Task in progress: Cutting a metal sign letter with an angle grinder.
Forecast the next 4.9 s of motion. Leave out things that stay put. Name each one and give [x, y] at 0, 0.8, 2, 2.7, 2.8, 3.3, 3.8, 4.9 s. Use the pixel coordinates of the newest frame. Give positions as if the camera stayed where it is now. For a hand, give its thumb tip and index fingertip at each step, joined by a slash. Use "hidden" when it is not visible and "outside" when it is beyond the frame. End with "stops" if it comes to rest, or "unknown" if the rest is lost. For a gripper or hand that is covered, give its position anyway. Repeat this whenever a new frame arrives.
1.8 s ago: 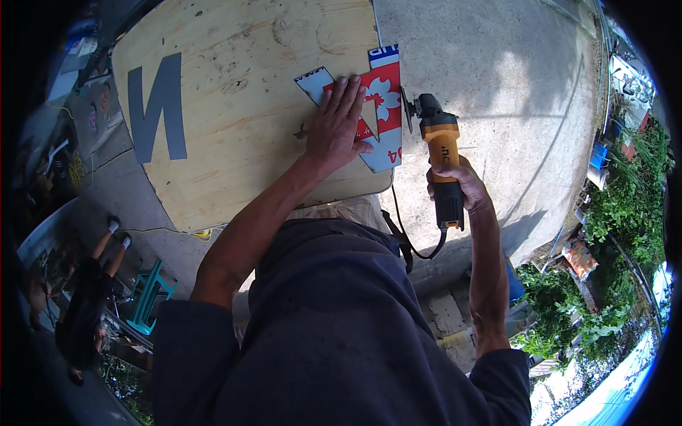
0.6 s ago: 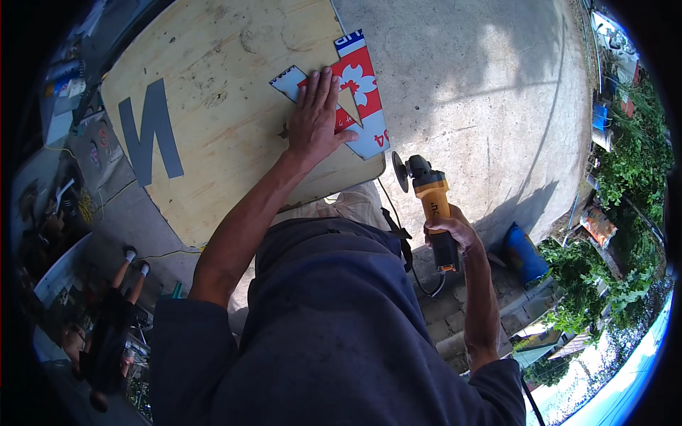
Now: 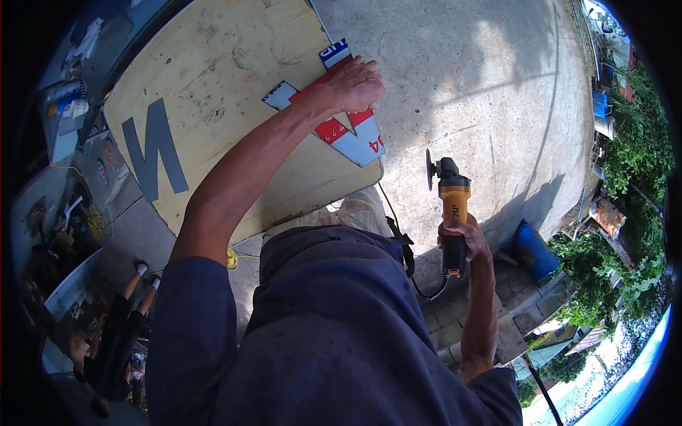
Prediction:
orange and black angle grinder: [454, 209] [463, 210] [464, 184] [461, 180] [457, 175] [440, 157] [448, 177] [444, 178]
left hand: [370, 107]/[367, 100] [363, 147]/[361, 142] [350, 121]/[300, 84] [330, 83]/[322, 61] [341, 104]/[327, 66] unknown
right hand: [448, 223]/[446, 217] [456, 220]/[452, 215] [455, 200]/[457, 191] [453, 197]/[454, 186] [449, 192]/[450, 181] [431, 174]/[434, 162] [440, 195]/[442, 181] [439, 194]/[440, 187]

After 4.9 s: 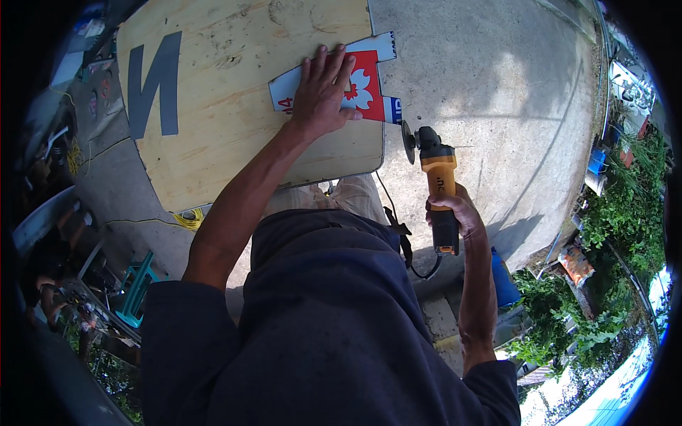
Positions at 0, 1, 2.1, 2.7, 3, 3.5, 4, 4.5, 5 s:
red, white and blue metal letter A: [346, 87] hidden hidden [345, 87] [353, 86] [369, 91] stops
orange and black angle grinder: [440, 183] [441, 163] [441, 163] [442, 195] [455, 201] [451, 193] [451, 171] [454, 173] [454, 167]
right hand: [432, 198]/[434, 191] [425, 181]/[436, 167] [433, 177]/[434, 170] [432, 209]/[435, 200] [443, 214]/[446, 204] [441, 209]/[444, 196] [442, 190]/[445, 176] [445, 193]/[449, 178] [448, 186]/[451, 174]

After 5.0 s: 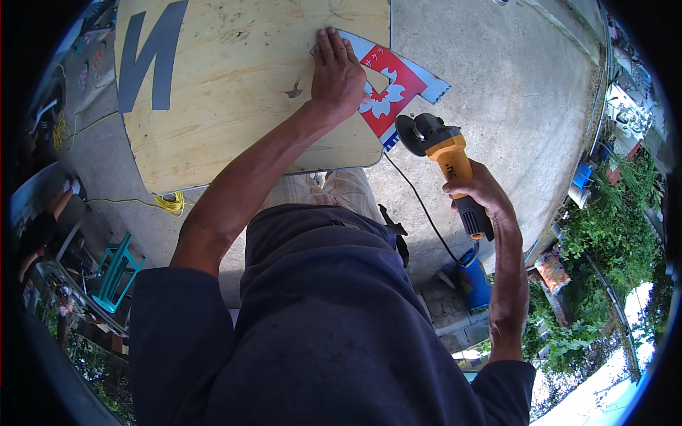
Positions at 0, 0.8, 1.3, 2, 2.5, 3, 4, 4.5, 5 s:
orange and black angle grinder: [454, 169] [457, 167] [460, 177] [451, 174] [453, 176] [452, 184] [455, 179] [456, 169] [463, 177]
left hand: [364, 94]/[345, 41] [370, 110]/[345, 41] stops
right hand: [447, 187]/[449, 176] [451, 184]/[453, 174] [453, 195]/[455, 184] [442, 195]/[451, 179] [441, 199]/[452, 183] [441, 204]/[453, 189] [444, 196]/[449, 186] [450, 184]/[451, 177] [453, 194]/[457, 186]

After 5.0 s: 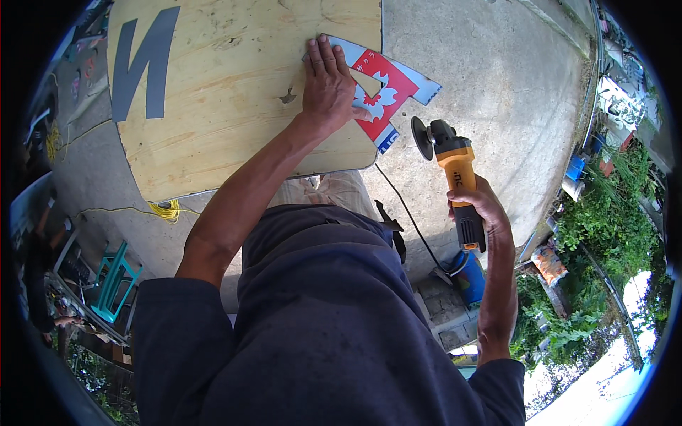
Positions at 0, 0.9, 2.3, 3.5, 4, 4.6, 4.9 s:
red, white and blue metal letter A: [369, 89] [368, 107] hidden [376, 111] stops
orange and black angle grinder: [458, 177] [453, 170] [460, 165] [475, 154] [472, 153] [472, 148] [470, 155]
left hand: [366, 114]/[336, 47] [363, 142]/[359, 83] unknown
right hand: [449, 194]/[452, 185] [441, 184]/[443, 176] [451, 178]/[455, 170] [472, 174]/[472, 159] [472, 174]/[472, 162] [468, 166]/[470, 157] [467, 174]/[468, 164]

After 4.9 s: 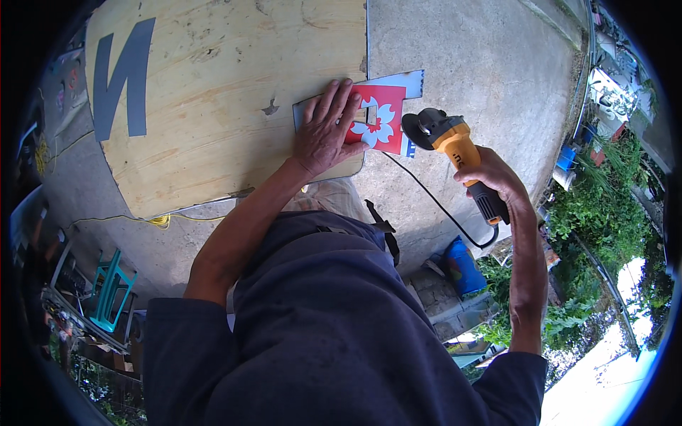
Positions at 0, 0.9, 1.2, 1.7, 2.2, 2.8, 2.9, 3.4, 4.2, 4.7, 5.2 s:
red, white and blue metal letter A: [365, 115] [367, 112] [364, 110] [366, 110] [365, 111] [365, 110] [364, 110] [365, 110] [363, 111] [349, 111] [343, 98]
orange and black angle grinder: [462, 158] [491, 167] [481, 154] [461, 123] [460, 122] [457, 122] [462, 124] [455, 119] [485, 126] [495, 180] [477, 200]
left hand: [367, 146]/[360, 91] [366, 144]/[355, 90] [364, 132]/[351, 83] [364, 129]/[356, 81] [364, 131]/[358, 83] [365, 130]/[358, 82] [365, 131]/[358, 83] [365, 130]/[358, 82] [362, 129]/[354, 82] [348, 123]/[335, 76] [340, 88]/[361, 60]
right hand: [459, 178]/[460, 166] [477, 181]/[478, 170] [466, 176]/[474, 157] [462, 145]/[470, 122] [462, 143]/[471, 123] [462, 144]/[469, 122] [465, 145]/[472, 125] [461, 142]/[467, 122] [480, 148]/[491, 131] [479, 189]/[485, 178] [459, 214]/[462, 196]

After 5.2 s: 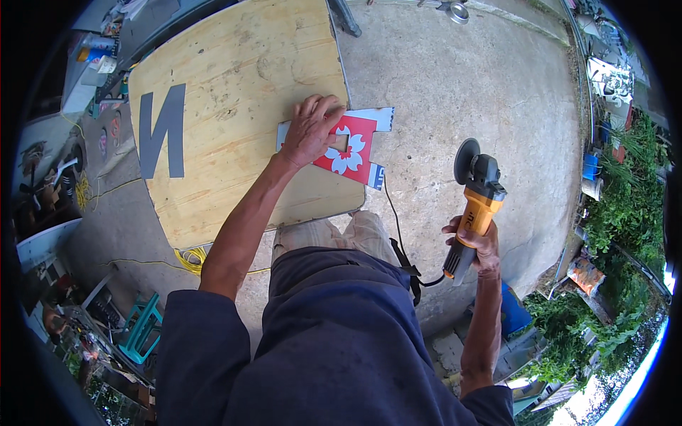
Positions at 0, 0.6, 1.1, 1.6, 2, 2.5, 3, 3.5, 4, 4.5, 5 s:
orange and black angle grinder: [476, 213] [435, 175] [426, 162] [430, 163] [436, 168] [437, 166] [425, 162] [438, 166] [445, 163] [467, 174] [463, 178]
right hand: [459, 230]/[463, 214] [445, 188]/[446, 167] [445, 177]/[441, 156] [447, 177]/[444, 159] [449, 183]/[447, 162] [451, 182]/[449, 163] [444, 178]/[440, 159] [450, 182]/[449, 164] [458, 183]/[458, 165] [459, 184]/[456, 173] [468, 180]/[450, 167]

